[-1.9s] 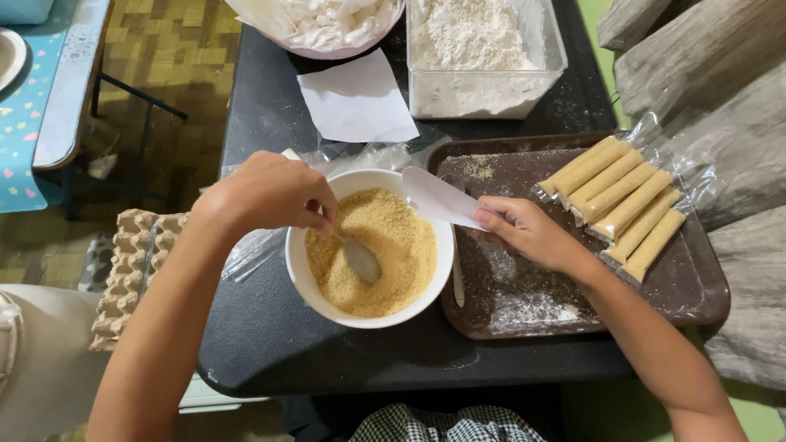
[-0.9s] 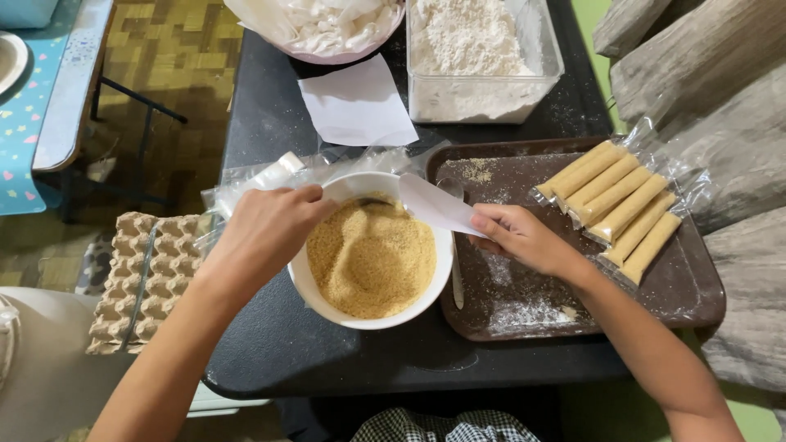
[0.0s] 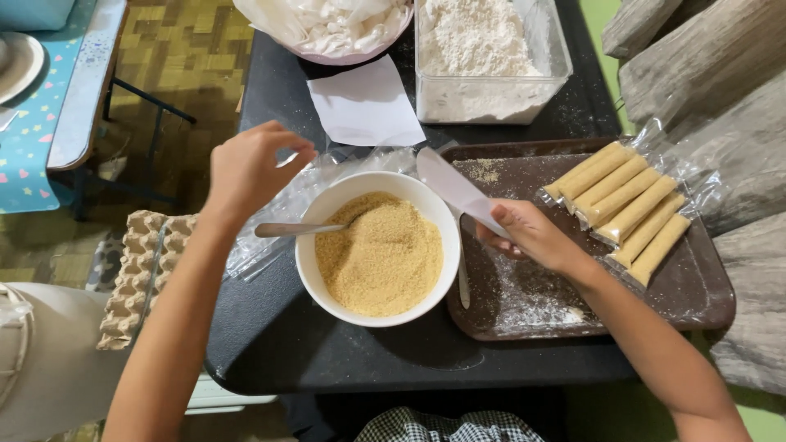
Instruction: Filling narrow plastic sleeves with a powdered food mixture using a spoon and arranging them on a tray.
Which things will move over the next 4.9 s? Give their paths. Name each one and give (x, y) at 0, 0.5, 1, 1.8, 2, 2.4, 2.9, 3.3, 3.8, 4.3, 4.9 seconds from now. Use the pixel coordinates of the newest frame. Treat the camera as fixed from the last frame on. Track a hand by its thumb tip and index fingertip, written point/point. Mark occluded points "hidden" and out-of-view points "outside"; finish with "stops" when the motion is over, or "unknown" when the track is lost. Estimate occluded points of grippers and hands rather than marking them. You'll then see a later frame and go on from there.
rolled white paper funnel: (461, 192) (475, 174) (513, 157) outside outside outside outside (557, 175) (452, 144) (419, 136) (411, 142)
narrow clear plastic sleeve: hidden hidden hidden (564, 245) (568, 234) (561, 212) (590, 235) (548, 268) (513, 315) (505, 286) (533, 299)
left hand: (312, 154)/(312, 152) (322, 134)/(322, 135) (378, 102)/(367, 107) (559, 240)/(560, 245) (546, 255)/(540, 263) (506, 234)/(502, 241) (511, 317)/(484, 314) (561, 260)/(558, 205) (482, 183)/(490, 182) (463, 179)/(463, 163) (486, 179)/(476, 155)
right hand: (493, 204)/(480, 239) (501, 200)/(489, 225) (493, 224)/(494, 212) (672, 167)/(644, 181) (705, 134)/(692, 155) (770, 111)/(737, 147) (720, 131)/(694, 137) (545, 235)/(546, 238) (494, 243)/(509, 233) (498, 223)/(502, 239) (503, 219)/(500, 224)

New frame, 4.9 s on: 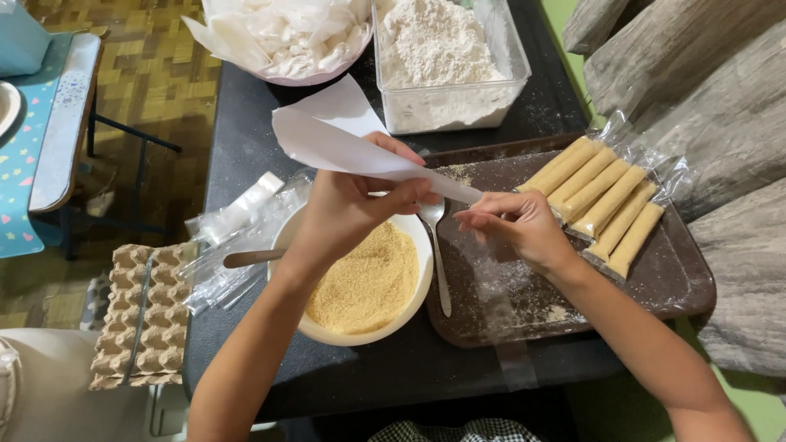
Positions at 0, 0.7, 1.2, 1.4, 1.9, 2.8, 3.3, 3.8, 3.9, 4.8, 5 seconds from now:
large metal spoon: (262, 257) (262, 257) (262, 257) (262, 257) (262, 257) (262, 257) (262, 257) (262, 257) (262, 257) (286, 254) (289, 255)
rolled white paper funnel: (362, 157) (372, 163) (378, 177) (376, 176) (387, 207) (401, 188) (389, 184) (408, 197) (412, 198) (418, 180) (412, 181)
narrow clear plastic sleeve: (501, 301) (494, 296) (510, 295) (500, 293) (490, 294) (479, 297) (475, 285) (475, 295) (479, 295) (487, 298) (495, 314)
left hand: (433, 188)/(422, 165) (436, 194)/(432, 178) (435, 211)/(431, 194) (435, 203)/(428, 190) (446, 211)/(428, 212) (441, 229)/(444, 204) (422, 186)/(430, 188) (429, 217)/(443, 203) (431, 220)/(441, 197) (297, 251)/(287, 214) (297, 252)/(286, 220)
right hand: (465, 224)/(464, 229) (467, 226)/(466, 225) (472, 219)/(468, 211) (475, 214)/(474, 200) (476, 208)/(480, 197) (475, 227)/(469, 217) (473, 219)/(473, 204) (472, 220)/(468, 205) (473, 216)/(469, 201) (466, 207)/(463, 201) (464, 212)/(462, 203)

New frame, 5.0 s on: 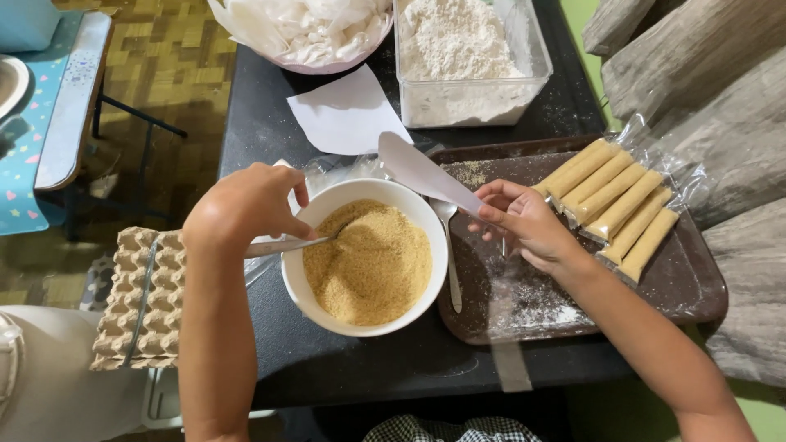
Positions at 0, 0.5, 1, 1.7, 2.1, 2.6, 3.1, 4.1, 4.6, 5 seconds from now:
large metal spoon: (307, 242) (321, 239) (331, 221) (325, 222) (336, 236) (341, 244) (343, 242) (334, 229) stops
rolled white paper funnel: (427, 176) (441, 163) (460, 149) (417, 198) (404, 233) (400, 245) (400, 245) (415, 206) (431, 190) (440, 186)
narrow clear plastic sleeve: (505, 313) (513, 283) (483, 309) (505, 325) (502, 327) (502, 332) (502, 332) (497, 331) stops
left hand: (310, 241)/(300, 208) (310, 245)/(316, 221) (297, 211)/(298, 216) (310, 217)/(299, 223) (317, 235)/(313, 235) (325, 238)/(326, 242) (326, 234)/(326, 237) (299, 232)/(307, 221) (307, 235)/(312, 225) (311, 237)/(312, 223)
right hand: (479, 209)/(476, 200) (487, 197)/(465, 194) (486, 203)/(472, 193) (466, 248)/(449, 222) (463, 275)/(438, 244) (460, 285)/(434, 256) (462, 283)/(436, 257) (472, 258)/(451, 234) (479, 252)/(459, 227) (479, 248)/(466, 227)

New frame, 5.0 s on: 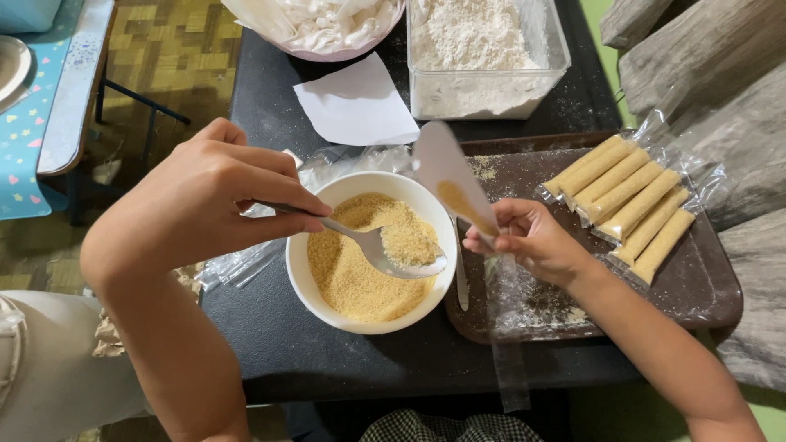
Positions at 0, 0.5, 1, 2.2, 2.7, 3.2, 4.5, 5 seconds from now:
large metal spoon: (350, 233) (350, 233) (345, 232) (342, 240) (348, 248) (336, 211) (456, 181) (446, 159)
rolled white paper funnel: (452, 182) (497, 148) (537, 119) (396, 235) (395, 249) (398, 235) (433, 211) (452, 187)
narrow clear plastic sleeve: (506, 327) (504, 319) (498, 313) (484, 288) stops
left hand: (320, 234)/(321, 219) (320, 231)/(326, 223) (313, 231)/(323, 220) (317, 233)/(314, 235) (329, 237)/(309, 249) (303, 207)/(304, 201) (419, 168)/(413, 169) (403, 160)/(407, 126)
right hand: (492, 246)/(478, 224) (515, 227)/(497, 206) (532, 214)/(517, 181) (455, 279)/(434, 251) (452, 285)/(434, 250) (456, 265)/(444, 235) (460, 265)/(440, 246) (464, 261)/(453, 234)

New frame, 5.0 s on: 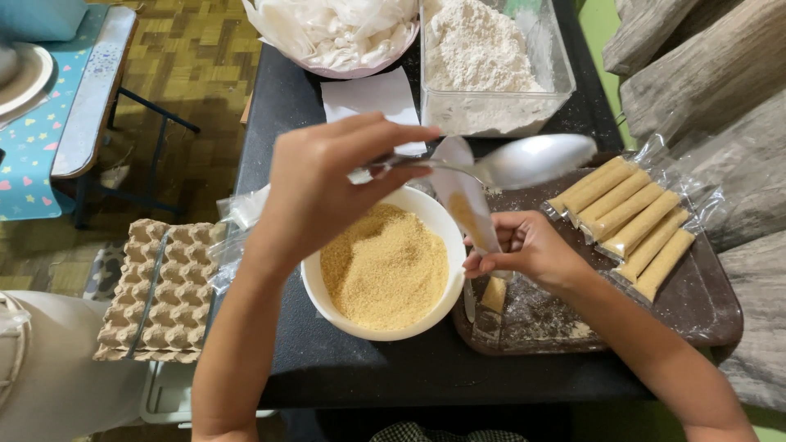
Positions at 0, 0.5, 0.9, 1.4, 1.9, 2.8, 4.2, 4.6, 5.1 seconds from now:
large metal spoon: (469, 171) (322, 165) (334, 194) (343, 216) (349, 227) (348, 228) (349, 237) (362, 242) (376, 238)
rolled white paper funnel: (464, 199) (522, 177) (637, 105) (697, 93) (687, 73) (618, 82) (413, 228) (413, 236) (412, 240)
narrow clear plastic sleeve: (494, 292) (492, 285) (516, 272) (571, 242) (565, 220) (543, 233) (514, 267) (519, 269) (524, 273)
left hand: (428, 170)/(435, 139) (300, 167)/(299, 154) (311, 190)/(310, 194) (323, 212)/(325, 212) (332, 225)/(333, 223) (329, 224)/(334, 226) (315, 233)/(331, 230) (327, 227)/(350, 236) (336, 221)/(354, 220)
right hand: (475, 271)/(465, 245) (492, 245)/(488, 233) (557, 213)/(553, 198) (647, 174)/(628, 134) (639, 141)/(621, 118) (595, 159)/(583, 154) (453, 260)/(452, 261) (449, 264)/(453, 269) (450, 262)/(441, 267)

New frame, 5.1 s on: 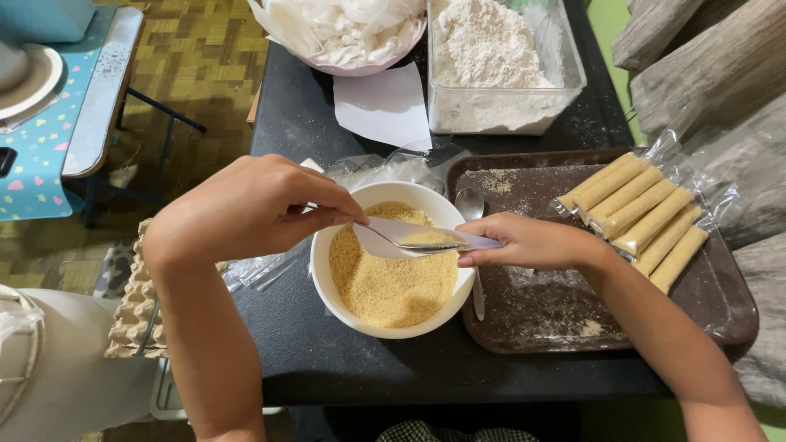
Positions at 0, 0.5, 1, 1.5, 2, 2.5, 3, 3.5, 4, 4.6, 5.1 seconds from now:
large metal spoon: (386, 238) hidden (391, 238) (390, 239) (390, 230) (358, 210) (365, 239) (376, 242) stops
rolled white paper funnel: (421, 239) (433, 190) (458, 162) (467, 166) (542, 120) (682, 74) (748, 80) outside hidden hidden hidden
narrow clear plastic sleeve: (536, 273) (523, 259) (506, 246) (506, 246) (514, 240) (565, 228) (576, 220) (581, 224) (611, 284) (631, 294) (644, 291)
left hand: (346, 221)/(364, 220) (335, 227)/(356, 222) (337, 234)/(360, 229) (342, 236)/(362, 232) (337, 231)/(360, 224) (321, 212)/(331, 207) (343, 226)/(346, 229) (475, 249)/(460, 243) (531, 313)/(503, 288) (539, 320)/(520, 286) (528, 297)/(516, 296)
right hand: (459, 262)/(450, 267) (466, 229)/(460, 237) (475, 214)/(491, 224) (474, 221)/(500, 225) (502, 199)/(518, 211) (585, 150)/(600, 185) (652, 119)/(654, 161) (733, 109)/(721, 157) outside outside unknown

